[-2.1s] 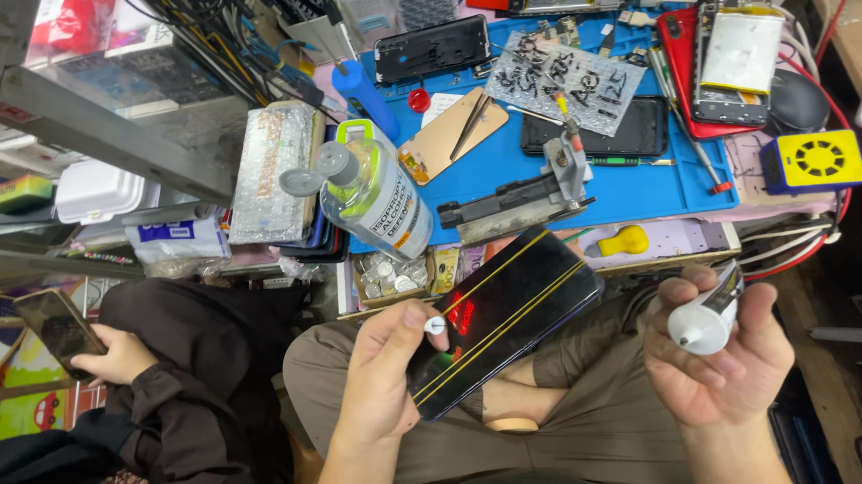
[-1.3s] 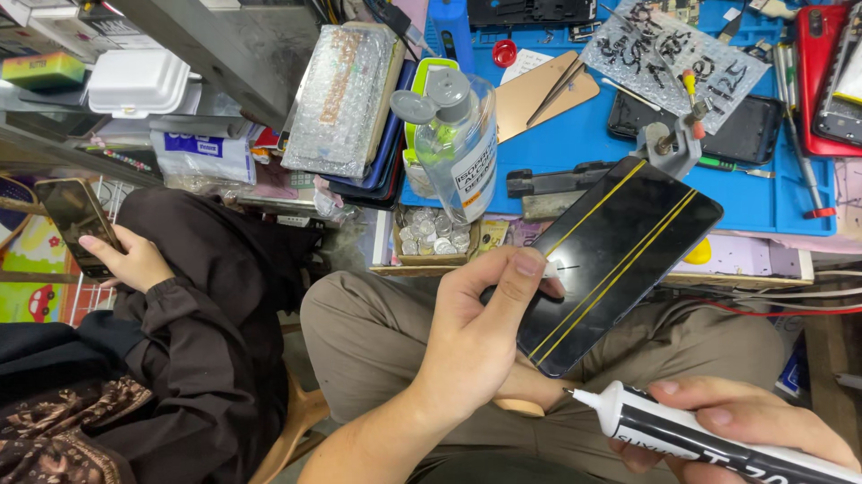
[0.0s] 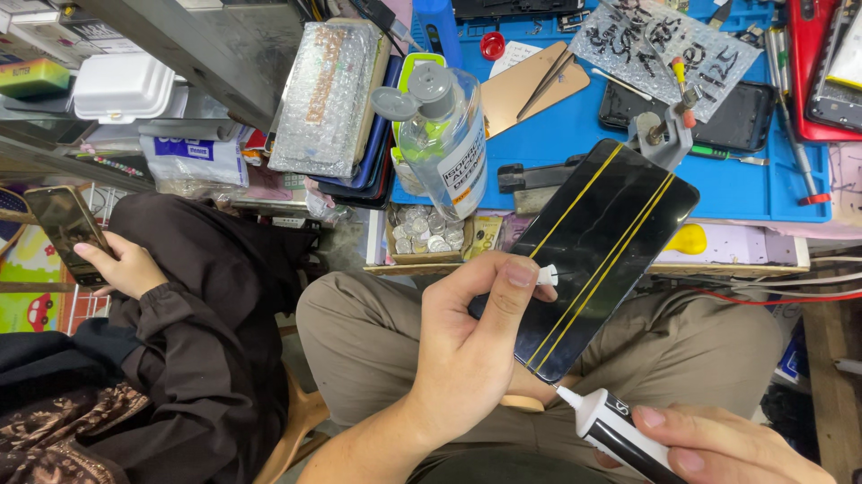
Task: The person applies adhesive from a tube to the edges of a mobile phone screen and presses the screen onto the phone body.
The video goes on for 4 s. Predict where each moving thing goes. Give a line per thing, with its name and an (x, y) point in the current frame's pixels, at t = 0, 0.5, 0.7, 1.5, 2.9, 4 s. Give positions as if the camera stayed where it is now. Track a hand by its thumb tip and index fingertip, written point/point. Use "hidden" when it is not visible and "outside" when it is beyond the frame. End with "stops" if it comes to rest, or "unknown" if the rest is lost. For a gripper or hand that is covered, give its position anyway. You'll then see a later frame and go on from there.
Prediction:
black phone with yellow rubber bands: (590, 258) (596, 268) (596, 272) (599, 278) (590, 269) (524, 284)
white and black adhesive tube: (633, 441) (649, 440) (656, 445) (670, 445) (672, 263) (606, 252)
small white tube cap: (547, 276) (550, 287) (550, 290) (552, 299) (514, 262) (464, 276)
left hand: (525, 266)/(547, 292) (526, 279)/(548, 306) (530, 282)/(549, 306) (529, 291)/(550, 314) (486, 245)/(511, 275) (440, 259)/(459, 290)
right hand: (684, 467)/(678, 441) (710, 473)/(705, 434) outside/(727, 446) (710, 476)/(720, 435) (705, 254)/(678, 247) (597, 254)/(603, 235)

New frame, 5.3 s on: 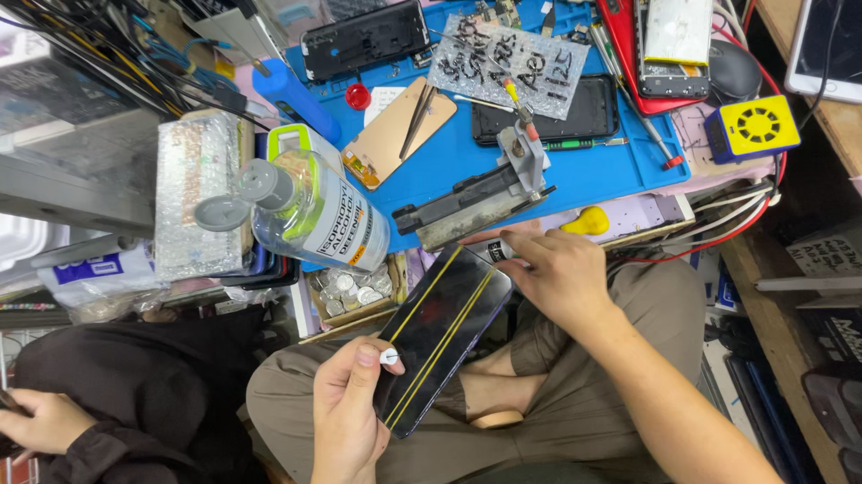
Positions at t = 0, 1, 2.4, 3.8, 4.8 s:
black phone with yellow rubber bands: (439, 336) (519, 322) (756, 339) (700, 343) (673, 349)
white and black adhesive tube: (501, 249) (656, 207) stops
small white tube cap: (389, 356) (464, 329) (553, 165) stops
clear isopropyl alcohol bottle: (321, 215) (321, 215) (321, 215) (67, 431) (343, 207)
left hand: (365, 348)/(394, 365) (443, 320)/(467, 342) (577, 209)/(588, 174) (60, 445)/(87, 400) (358, 230)/(260, 187)
right hand: (502, 266)/(508, 239) (688, 243)/(653, 211) (762, 306)/(758, 330) (703, 317)/(698, 336) (685, 312)/(675, 333)

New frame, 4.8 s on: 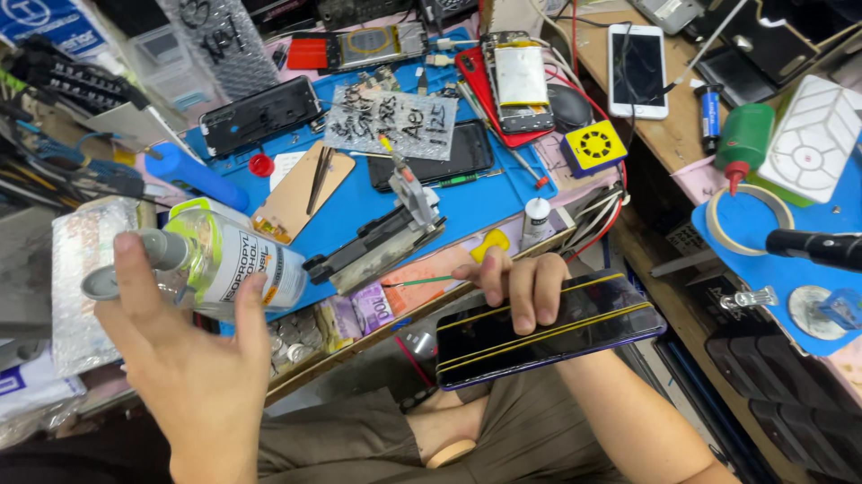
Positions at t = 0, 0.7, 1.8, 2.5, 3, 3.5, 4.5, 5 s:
black phone with yellow rubber bands: (550, 331) (524, 336) (532, 344) (548, 343) (559, 339) (569, 328) (529, 316) (529, 314)
clear isopropyl alcohol bottle: (229, 266) (218, 267) (218, 267) (218, 267) (218, 267) (218, 267) (208, 266) outside
left hand: (255, 288)/(134, 260) (461, 404)/(476, 405) (533, 438)/(529, 381) (505, 451)/(492, 392) (490, 464)/(478, 403) (486, 468)/(475, 422) (224, 274)/(126, 214) outside
right hand: (547, 296)/(550, 317) (544, 298)/(531, 328) (547, 306)/(535, 336) (536, 326)/(548, 336) (542, 311)/(559, 329) (544, 291)/(571, 318) (521, 286)/(528, 311) (519, 288)/(530, 306)

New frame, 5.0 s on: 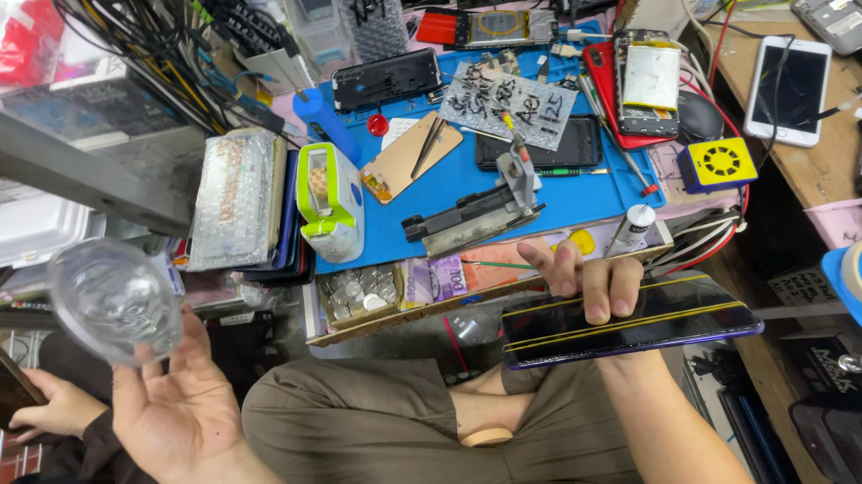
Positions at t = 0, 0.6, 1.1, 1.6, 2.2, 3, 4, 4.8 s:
black phone with yellow rubber bands: (628, 321) (613, 312) (591, 320) (575, 333) (569, 335) (590, 344) (629, 337) (653, 334)
clear isopropyl alcohol bottle: (117, 302) (326, 234) (347, 225) stops
left hand: (103, 360)/(127, 319) (334, 260)/(264, 200) (358, 253)/(297, 195) (402, 307)/(368, 263) (635, 438)/(656, 354) (619, 458)/(623, 364) (568, 461)/(561, 366) (538, 431)/(534, 383)
right hand: (623, 293)/(630, 314) (606, 285)/(609, 304) (607, 293)/(596, 309) (603, 306)/(581, 327) (561, 357)/(555, 369) (586, 336)/(585, 344) (606, 321)/(621, 336) (634, 301)/(649, 328)

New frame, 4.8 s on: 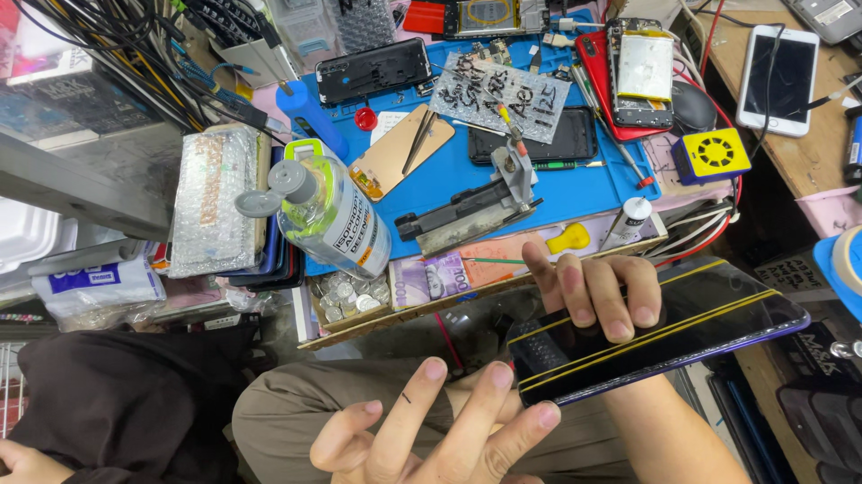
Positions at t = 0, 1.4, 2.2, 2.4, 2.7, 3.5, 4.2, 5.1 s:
black phone with yellow rubber bands: (653, 333) (622, 349) (594, 350) (624, 323) (616, 303) (544, 309) (559, 278) (610, 320)
clear isopropyl alcohol bottle: (334, 219) (334, 219) (334, 219) (334, 219) (334, 219) (310, 202) (206, 234) (360, 219)
left hand: (539, 437)/(535, 389) (421, 406)/(404, 400) (361, 355)/(360, 336) (373, 341)/(361, 312) (386, 335)/(373, 308) (345, 225)/(285, 165) (125, 314)/(117, 293) (395, 245)/(335, 177)
right hand: (634, 300)/(649, 327) (629, 317)/(630, 341) (623, 338)/(605, 353) (642, 301)/(616, 310) (595, 323)/(611, 297) (556, 285)/(555, 266) (576, 260)/(572, 248) (666, 317)/(623, 331)

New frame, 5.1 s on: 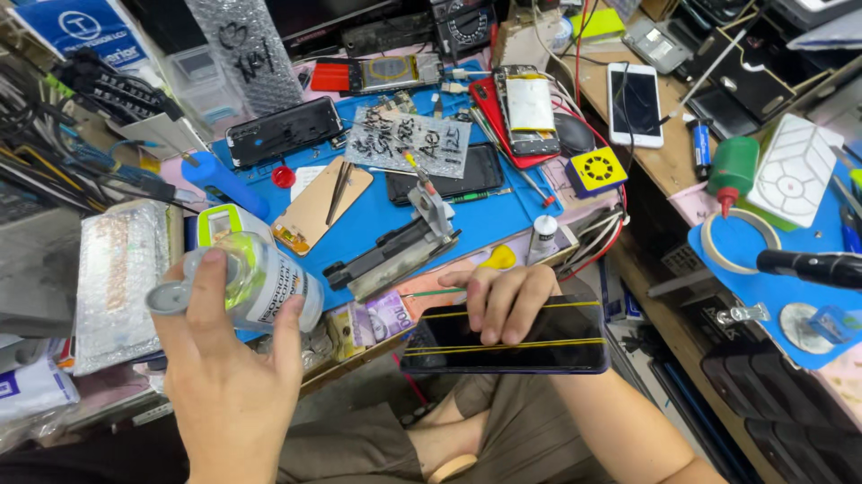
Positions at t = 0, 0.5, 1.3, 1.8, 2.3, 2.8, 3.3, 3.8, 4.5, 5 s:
black phone with yellow rubber bands: (506, 339) (487, 344) (467, 350) (474, 355) (476, 371) (486, 388) (503, 387) (525, 364) (536, 350) (504, 358)
left hand: (296, 305)/(211, 252) (279, 320)/(185, 274) (467, 474)/(460, 441) (481, 467)/(485, 427) (487, 471)/(494, 432) outside/(490, 411) (477, 466)/(468, 418) (469, 478)/(447, 418) (416, 483)/(376, 409) (461, 407)/(456, 391)
right hand: (548, 328)/(520, 346) (506, 342)/(482, 346) (463, 356)/(441, 348) (459, 363)/(446, 355) (467, 367)/(459, 372) (497, 388)/(488, 391) (500, 379)/(512, 384) (516, 363)/(533, 365) (535, 332)/(550, 336) (504, 345)/(513, 354)

